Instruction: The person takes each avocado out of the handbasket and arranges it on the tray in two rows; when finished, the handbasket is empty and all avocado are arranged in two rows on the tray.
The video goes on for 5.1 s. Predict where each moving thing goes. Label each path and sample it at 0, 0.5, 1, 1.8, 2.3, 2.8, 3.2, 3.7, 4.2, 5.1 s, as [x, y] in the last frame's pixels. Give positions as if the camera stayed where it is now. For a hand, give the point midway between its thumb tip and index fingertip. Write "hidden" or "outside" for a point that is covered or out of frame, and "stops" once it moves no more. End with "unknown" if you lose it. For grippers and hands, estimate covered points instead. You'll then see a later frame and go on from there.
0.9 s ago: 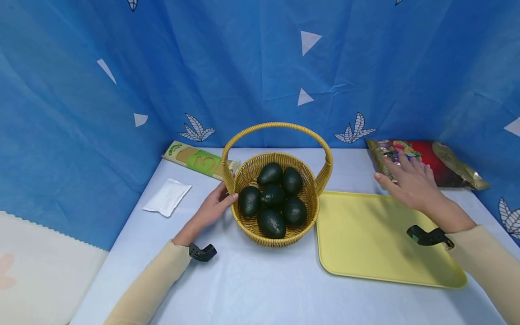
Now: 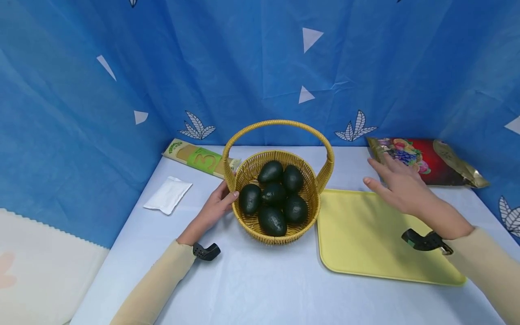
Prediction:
dark green avocado: [272, 220] [272, 220] [272, 220] [272, 220] [271, 222] [271, 222] [277, 214] [305, 205] [329, 207] [342, 196]
right hand: [368, 170] [341, 189] [299, 203] [263, 219] [261, 223] [261, 223] [267, 214] [298, 201] [326, 203] [342, 187]

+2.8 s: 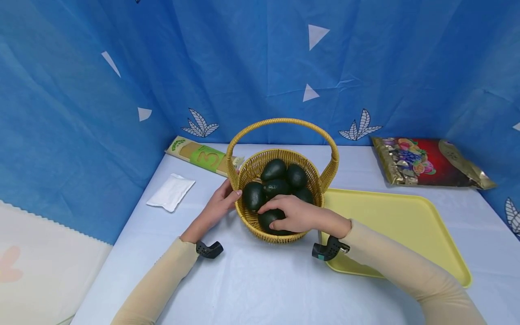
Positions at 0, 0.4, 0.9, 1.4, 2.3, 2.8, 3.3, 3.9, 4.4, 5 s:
dark green avocado: [274, 221] [280, 213] [309, 205] [333, 207] [346, 196] [339, 197] [336, 198] stops
right hand: [264, 222] [270, 213] [302, 201] [330, 203] [346, 187] [339, 188] [335, 189] [338, 187] [343, 184] [352, 179]

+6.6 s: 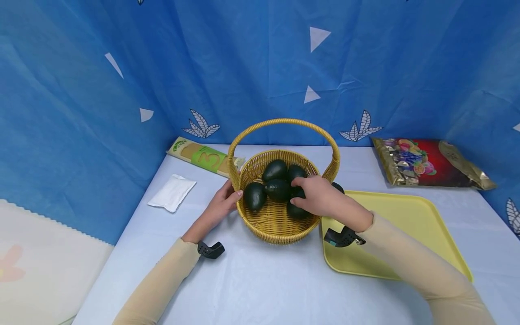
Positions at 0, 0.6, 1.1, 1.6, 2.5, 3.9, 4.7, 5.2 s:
dark green avocado: [300, 204] [297, 209] [297, 215] [296, 215] [294, 215] [341, 204] [373, 200] [377, 200]
right hand: [291, 194] [287, 208] [287, 216] [286, 218] [285, 218] [337, 201] [372, 195] [375, 196]

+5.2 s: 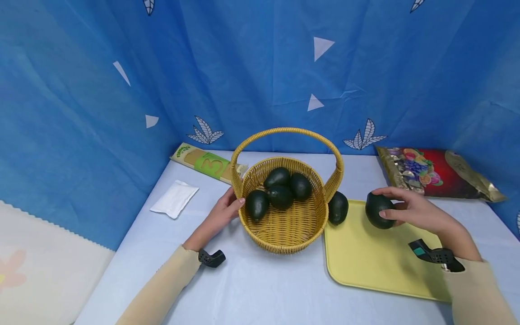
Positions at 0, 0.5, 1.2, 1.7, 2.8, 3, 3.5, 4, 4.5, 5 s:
right hand: [379, 205] [379, 205] [378, 206] [379, 206] [388, 195] [379, 196] [342, 203] [302, 202] [282, 206] [275, 206]

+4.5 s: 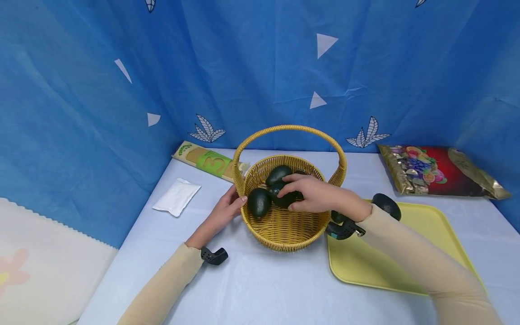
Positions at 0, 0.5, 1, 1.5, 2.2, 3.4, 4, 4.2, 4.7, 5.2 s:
dark green avocado: [284, 196] [284, 196] [286, 203] [286, 204] [289, 204] [344, 212] [382, 208] [401, 205] [424, 208] [431, 216]
right hand: [284, 204] [278, 204] [277, 206] [278, 208] [281, 208] [339, 211] [379, 205] [400, 200] [419, 202] [423, 212]

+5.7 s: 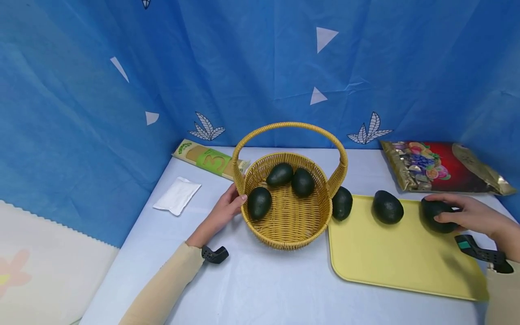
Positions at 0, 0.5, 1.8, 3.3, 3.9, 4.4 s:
right hand: [435, 210] [444, 209] [444, 206] [381, 199] [306, 203] [274, 196]

